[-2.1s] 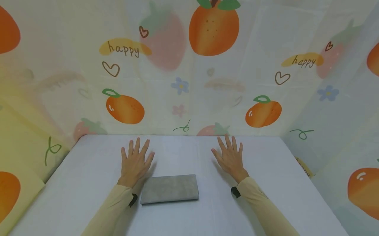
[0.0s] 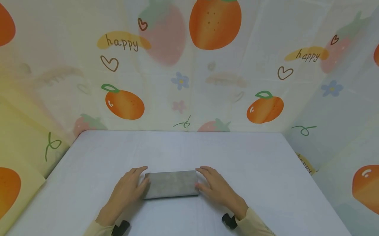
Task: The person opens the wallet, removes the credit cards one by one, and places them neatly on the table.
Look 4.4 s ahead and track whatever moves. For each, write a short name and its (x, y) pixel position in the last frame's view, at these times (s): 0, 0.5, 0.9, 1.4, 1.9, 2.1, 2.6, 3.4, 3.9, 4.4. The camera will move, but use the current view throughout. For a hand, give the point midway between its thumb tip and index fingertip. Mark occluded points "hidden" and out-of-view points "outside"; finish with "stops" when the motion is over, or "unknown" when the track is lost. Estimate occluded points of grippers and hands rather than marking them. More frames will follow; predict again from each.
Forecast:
gray folding wallet: (171, 185) (171, 185) (170, 184) (170, 184) (170, 184) (170, 183) (170, 182) (170, 179) (170, 177) (170, 175)
left hand: (145, 172) (146, 184) (147, 191) (146, 187) (145, 178) (145, 175) (144, 170) (144, 165) stops
right hand: (192, 176) (191, 186) (192, 187) (192, 184) (191, 177) (191, 174) (191, 168) (191, 164) (194, 161) (193, 159)

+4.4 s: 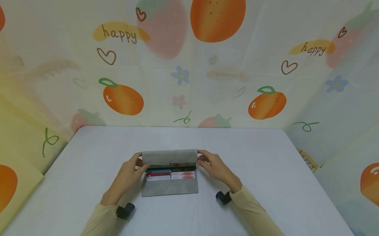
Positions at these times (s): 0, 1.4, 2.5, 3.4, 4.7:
left hand: (145, 159) (145, 144) (148, 144) (148, 146) (148, 149)
right hand: (193, 156) (191, 146) (189, 147) (188, 145) (187, 151)

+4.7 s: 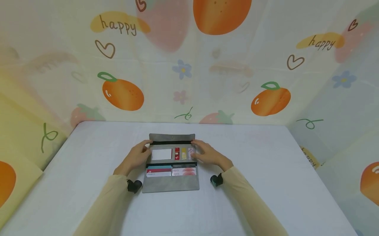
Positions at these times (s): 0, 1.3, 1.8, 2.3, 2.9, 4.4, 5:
left hand: (149, 145) (149, 165) (149, 169) stops
right hand: (188, 148) (187, 160) (186, 158) (179, 157) (171, 161) (164, 165) (163, 165)

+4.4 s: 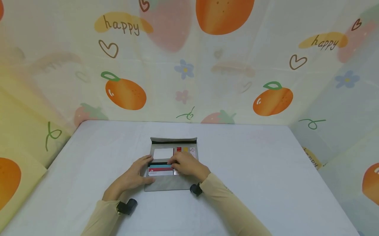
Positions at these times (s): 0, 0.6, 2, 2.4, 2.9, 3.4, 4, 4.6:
blue credit card: (161, 167) (161, 167) (161, 165) (160, 165) (161, 163) (161, 163) (165, 157) (172, 153)
right hand: (166, 164) (165, 164) (165, 160) (164, 162) (164, 159) (163, 158) (168, 153) (176, 150)

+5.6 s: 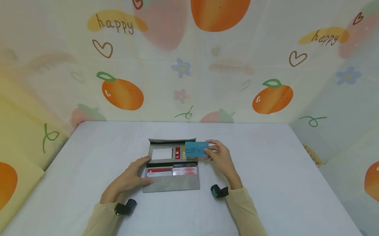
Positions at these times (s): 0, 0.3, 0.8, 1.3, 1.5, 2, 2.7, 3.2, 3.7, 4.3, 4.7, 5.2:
blue credit card: (197, 149) (207, 146) (214, 147) stops
right hand: (202, 145) (212, 141) (220, 143) (222, 146) (221, 147) (222, 148) (220, 147) (211, 148) (203, 152) (194, 158) (190, 162) (189, 164)

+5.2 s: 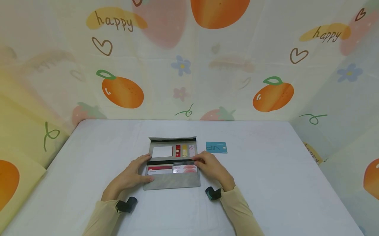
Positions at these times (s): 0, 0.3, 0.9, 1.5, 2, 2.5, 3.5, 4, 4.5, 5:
black VIP card: (185, 163) (185, 163) (185, 163) (185, 162) (185, 161) (185, 161) (185, 159) (187, 156) (191, 153) (199, 149)
right hand: (190, 161) (190, 162) (189, 161) (188, 159) (190, 157) (190, 160) (189, 154) (189, 153) (195, 150) (204, 146)

